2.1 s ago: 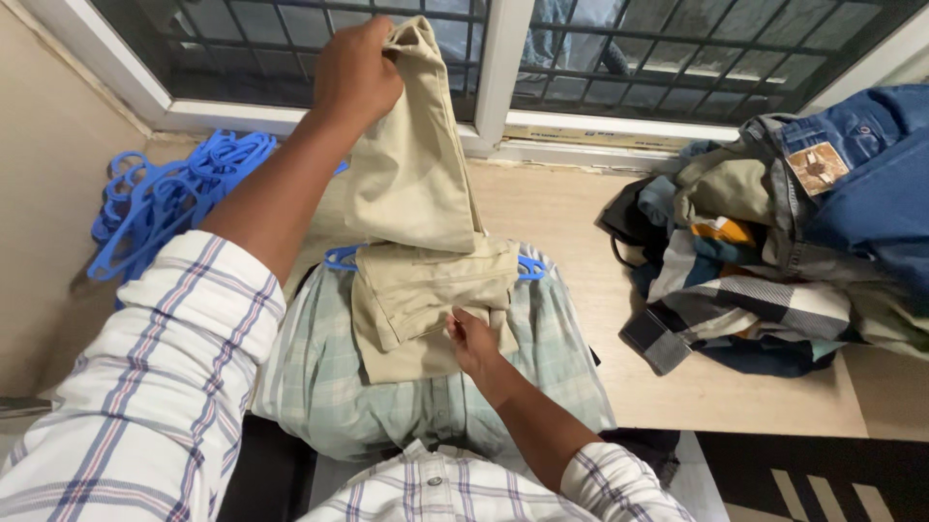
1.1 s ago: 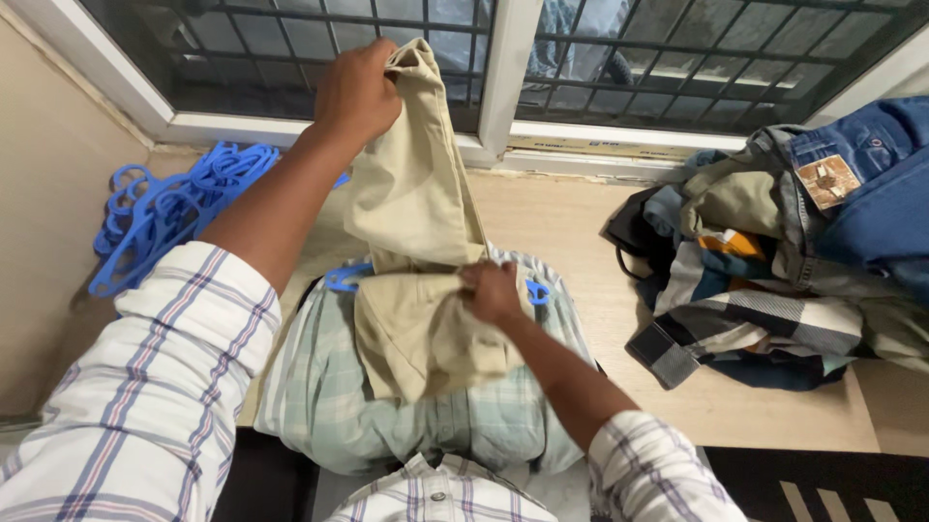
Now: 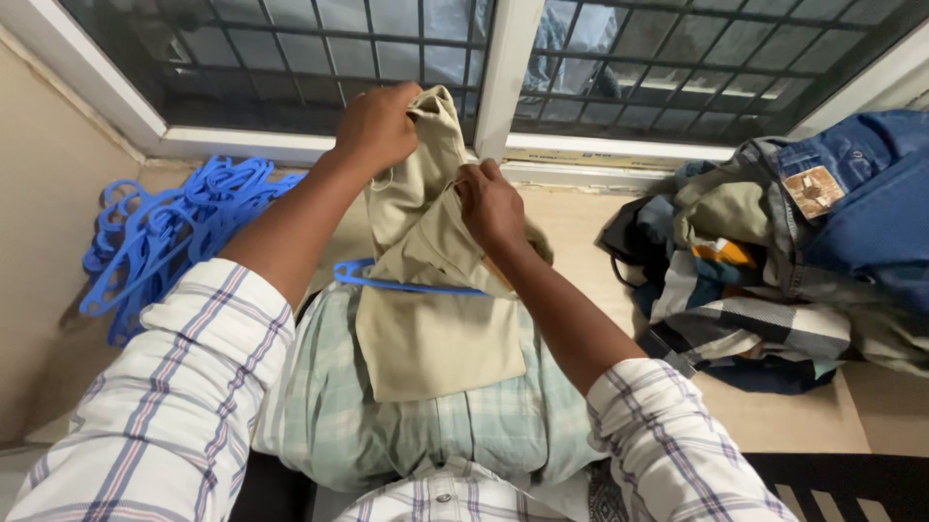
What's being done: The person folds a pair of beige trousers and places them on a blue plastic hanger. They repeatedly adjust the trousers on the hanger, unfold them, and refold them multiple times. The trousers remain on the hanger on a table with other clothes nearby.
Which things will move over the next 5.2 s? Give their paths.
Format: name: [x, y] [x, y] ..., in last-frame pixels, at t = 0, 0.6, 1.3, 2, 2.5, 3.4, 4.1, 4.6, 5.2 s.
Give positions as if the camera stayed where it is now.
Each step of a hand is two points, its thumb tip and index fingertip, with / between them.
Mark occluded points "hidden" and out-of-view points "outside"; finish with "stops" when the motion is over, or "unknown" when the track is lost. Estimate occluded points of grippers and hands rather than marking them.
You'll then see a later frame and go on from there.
beige trousers: [436, 254] [421, 247] [429, 245] [426, 225] [426, 226] [426, 235] [427, 241] [421, 226] [419, 236]
left hand: [408, 123]/[420, 101] [398, 110]/[408, 97] [413, 125]/[424, 108] [419, 126]/[420, 110] [379, 83]/[390, 62] [415, 126]/[427, 117] [417, 129]/[430, 111] [412, 92]/[423, 74] [393, 142]/[410, 135]
right hand: [469, 184]/[466, 180] [431, 299]/[433, 270] [441, 298]/[438, 282] [446, 266]/[450, 263] [457, 311]/[448, 305] [434, 249]/[438, 249] [471, 216]/[505, 156] [432, 163]/[421, 146] [401, 131]/[413, 97]

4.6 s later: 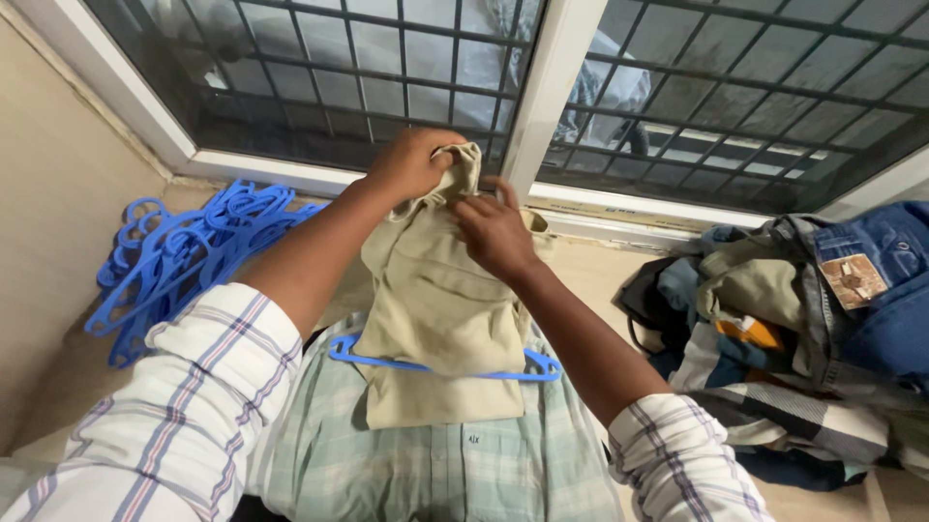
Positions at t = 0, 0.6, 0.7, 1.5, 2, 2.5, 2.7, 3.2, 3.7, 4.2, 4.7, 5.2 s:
beige trousers: [443, 297] [440, 308] [438, 318] [442, 415] [443, 422] [436, 435] [439, 441] [452, 423] [486, 281] [498, 414] stops
blue plastic hanger: [443, 364] [443, 364] [443, 364] [443, 364] [443, 364] [441, 330] [441, 336] [461, 320] [525, 211] [626, 38] [550, 220] [511, 282]
left hand: [449, 157]/[462, 141] [423, 203]/[441, 198] [431, 222]/[438, 208] [400, 349]/[387, 328] [415, 378]/[398, 363] [352, 412]/[346, 419] [386, 335]/[382, 333] [413, 357]/[408, 319] [458, 160]/[431, 143] [516, 24]/[464, 8] [460, 153]/[453, 146] [446, 230]/[440, 219]
right hand: [462, 231]/[452, 214] [433, 198]/[449, 166] [434, 197]/[453, 163] [469, 505]/[450, 484] [493, 381]/[505, 380] [512, 363]/[526, 342] [478, 342]/[497, 345] [501, 336]/[505, 326] [592, 185]/[593, 187] [687, 64]/[693, 49] [586, 194]/[592, 200] [553, 262]/[563, 269]

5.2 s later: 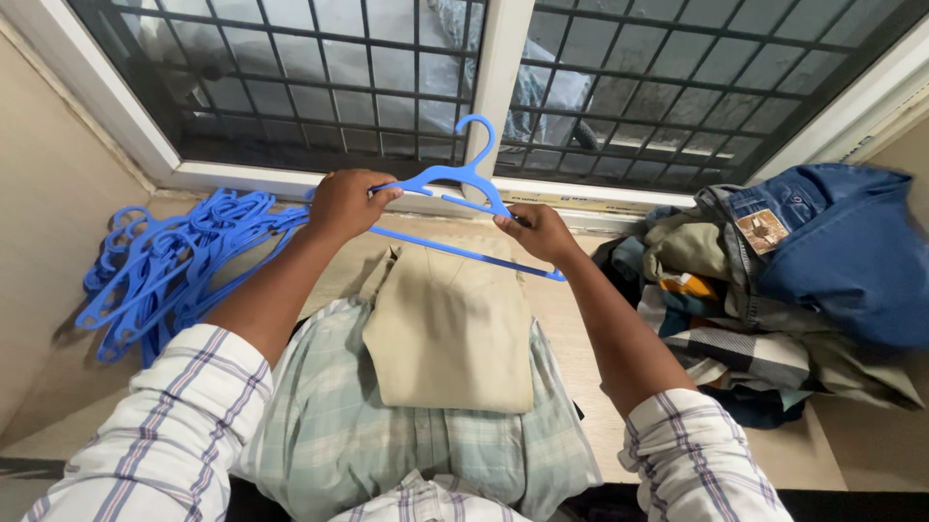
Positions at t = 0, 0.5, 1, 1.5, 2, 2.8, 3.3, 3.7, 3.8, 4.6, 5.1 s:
beige trousers: [450, 326] [450, 326] [440, 315] [496, 238] [483, 240] [505, 188] [493, 133] [479, 115] [472, 119] [507, 250] [489, 268]
blue plastic hanger: [447, 200] [399, 270] [324, 319] [358, 338] [383, 361] stops
left hand: [400, 194]/[394, 186] [355, 279]/[348, 272] [269, 351]/[260, 348] [304, 350]/[304, 339] [432, 247]/[409, 205] [465, 55]/[427, 26] outside outside outside [452, 171]/[462, 115] [419, 141]/[425, 133]
right hand: [496, 220]/[506, 229] [494, 280]/[504, 274] [463, 419]/[453, 363] [598, 194]/[599, 180] [528, 149]/[523, 129] [548, 76]/[557, 51] [554, 98]/[620, 78] [426, 208]/[476, 168] [417, 218]/[454, 216] [547, 36]/[512, 54] [477, 208]/[479, 153]

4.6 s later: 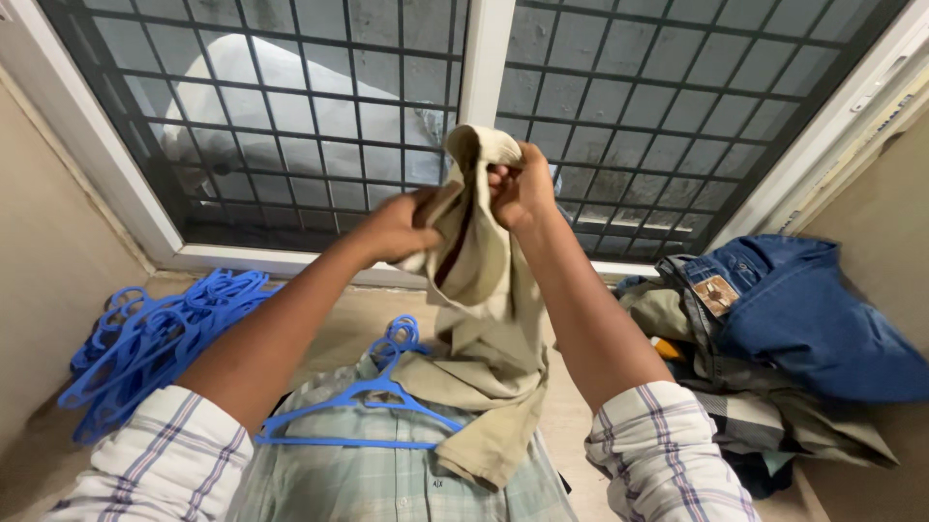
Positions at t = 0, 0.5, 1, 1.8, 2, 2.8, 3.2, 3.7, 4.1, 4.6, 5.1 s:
beige trousers: [486, 304] [472, 324] [477, 276] [486, 275] [491, 267] [502, 282] [483, 284] [483, 296] [476, 304] [463, 286] [477, 250]
left hand: [439, 240]/[447, 193] [411, 217]/[417, 210] [339, 152]/[331, 136] [335, 141]/[362, 135] [345, 158]/[368, 156] [377, 275]/[374, 259] [351, 115]/[345, 131] [485, 122]/[486, 143] [504, 137]/[487, 130] [451, 101]/[463, 112] [413, 68]/[423, 43]
right hand: [515, 129]/[489, 144] [464, 274]/[464, 225] [634, 152]/[630, 142] [668, 142]/[683, 155] [663, 125]/[679, 133] [650, 122]/[669, 130] [664, 156]/[677, 161] [523, 131]/[537, 137] [501, 148]/[512, 114] [513, 141]/[551, 80] [521, 122]/[532, 107]

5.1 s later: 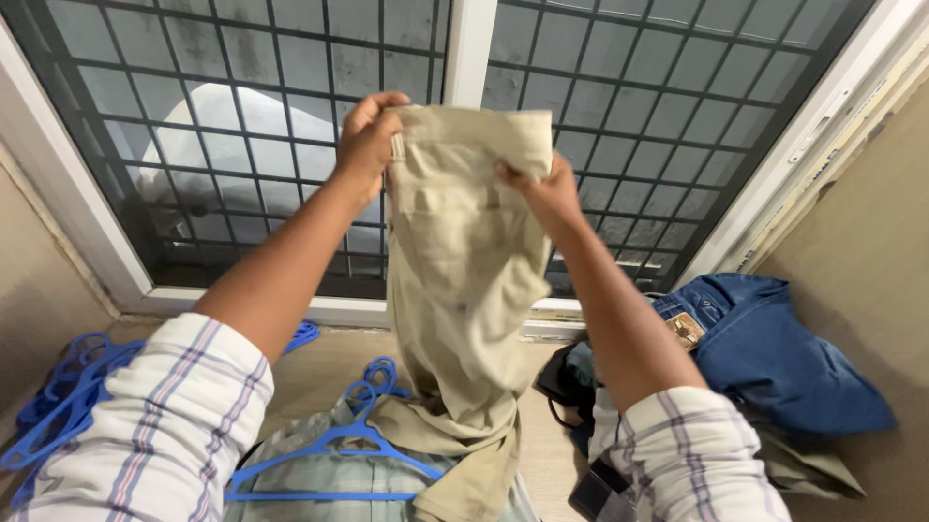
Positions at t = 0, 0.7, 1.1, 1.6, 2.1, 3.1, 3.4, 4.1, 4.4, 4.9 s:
beige trousers: [462, 290] [489, 251] [503, 272] [493, 261] [497, 297] [472, 287] [490, 226] [472, 249] [486, 238] [516, 212]
left hand: [400, 124]/[410, 103] [467, 188]/[471, 180] [458, 172]/[463, 166] [446, 103]/[455, 99] [427, 172]/[499, 195] [490, 175]/[474, 149] [432, 49]/[448, 52] [430, 109]/[430, 111] [404, 90]/[416, 106] [411, 60]/[416, 45]
right hand: [500, 172]/[509, 159] [561, 54]/[569, 56] [572, 125]/[575, 124] [582, 172]/[560, 174] [627, 142]/[578, 154] [559, 202]/[593, 194] [583, 133]/[571, 165] [573, 135]/[576, 134] [612, 121]/[614, 126] [682, 49]/[687, 36]

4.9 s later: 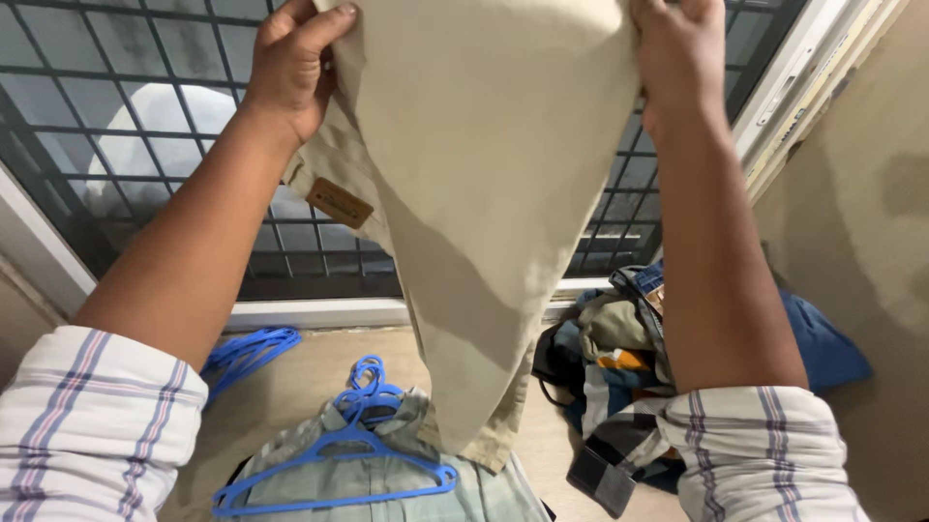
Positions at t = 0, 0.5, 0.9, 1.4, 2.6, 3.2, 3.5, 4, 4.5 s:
beige trousers: [479, 181] [413, 233] [438, 220] [418, 214] [413, 221] [405, 238] [416, 272] [396, 253] [360, 268]
left hand: [348, 18]/outside [385, 101]/[381, 60] [360, 78]/[353, 34] [331, 85]/[318, 37] [380, 120]/[361, 40] [321, 114]/[320, 75] [346, 125]/[335, 96] [322, 130]/[269, 50] [288, 128]/[238, 69]
right hand: outside [496, 186]/[535, 138] [543, 143]/[544, 162] [474, 164]/[469, 158] [445, 242]/[426, 242] [450, 168]/[434, 161] [442, 188]/[437, 182] [429, 232]/[433, 240] [355, 248]/[357, 228]

